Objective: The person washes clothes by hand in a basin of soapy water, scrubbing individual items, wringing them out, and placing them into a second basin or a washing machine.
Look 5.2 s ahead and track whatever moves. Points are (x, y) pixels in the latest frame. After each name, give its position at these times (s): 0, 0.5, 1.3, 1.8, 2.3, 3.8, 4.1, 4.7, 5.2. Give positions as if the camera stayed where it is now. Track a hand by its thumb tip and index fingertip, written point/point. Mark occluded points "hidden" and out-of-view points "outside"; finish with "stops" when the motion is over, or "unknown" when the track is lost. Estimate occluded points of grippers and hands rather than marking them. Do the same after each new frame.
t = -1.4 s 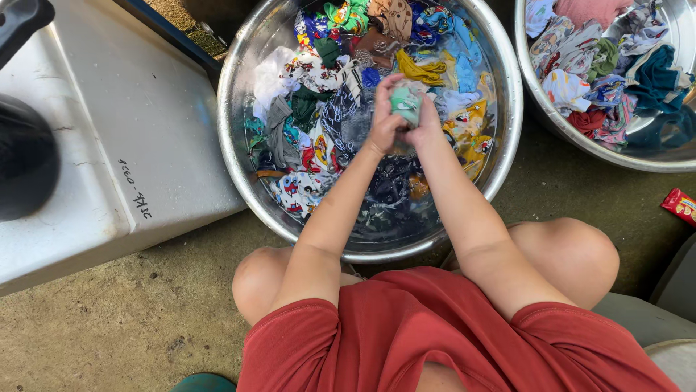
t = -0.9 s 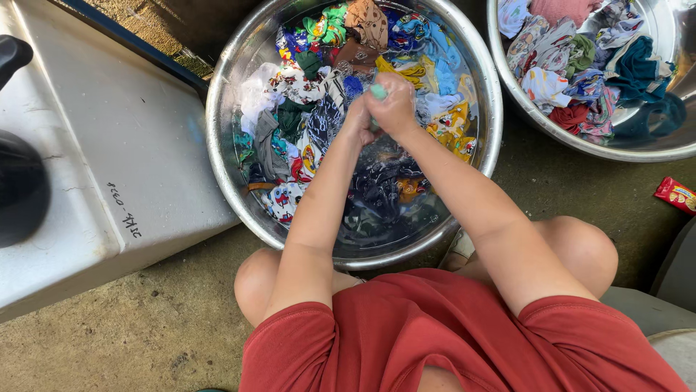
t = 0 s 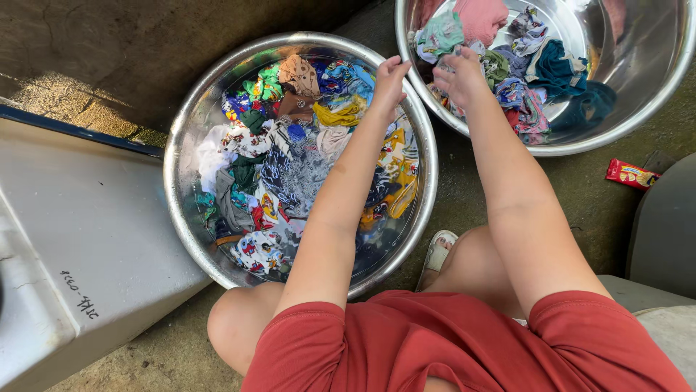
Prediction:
yellow cartoon-print garment: (399, 169) (395, 177) (306, 181) (304, 184) (291, 170) (305, 150) (303, 175) (299, 171) (292, 172)
left hand: (405, 63)/(397, 60) (379, 168)/(381, 145) (278, 162)/(270, 162) (279, 186)/(278, 180) (281, 179)/(281, 175) (263, 191)/(262, 185) (275, 166)/(280, 165) (270, 165)/(281, 156) (272, 161)/(286, 150)
right hand: (448, 55)/(457, 44) (391, 135)/(389, 128) (310, 188)/(311, 163) (310, 169)/(303, 162) (297, 169)/(293, 157) (339, 89)/(335, 94) (316, 160)/(319, 143) (311, 150)/(309, 148) (304, 146)/(292, 155)

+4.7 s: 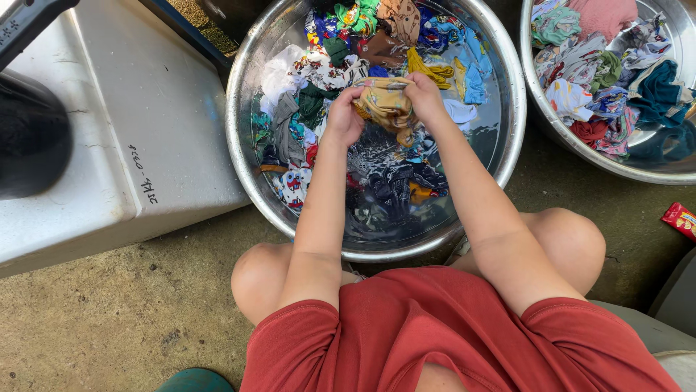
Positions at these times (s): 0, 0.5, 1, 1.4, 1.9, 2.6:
yellow cartoon-print garment: (386, 103) (385, 100) (391, 75) (380, 86) (378, 124) (385, 75)
left hand: (361, 87)/(374, 81) (371, 81)/(387, 74) (380, 74)/(386, 75) (360, 98)/(355, 72) (371, 151)/(375, 118) (363, 79)/(348, 72)
right hand: (404, 86)/(401, 83) (407, 76)/(389, 83) (394, 93)/(406, 55) (418, 77)/(411, 67) (396, 133)/(392, 118) (423, 35)/(412, 30)

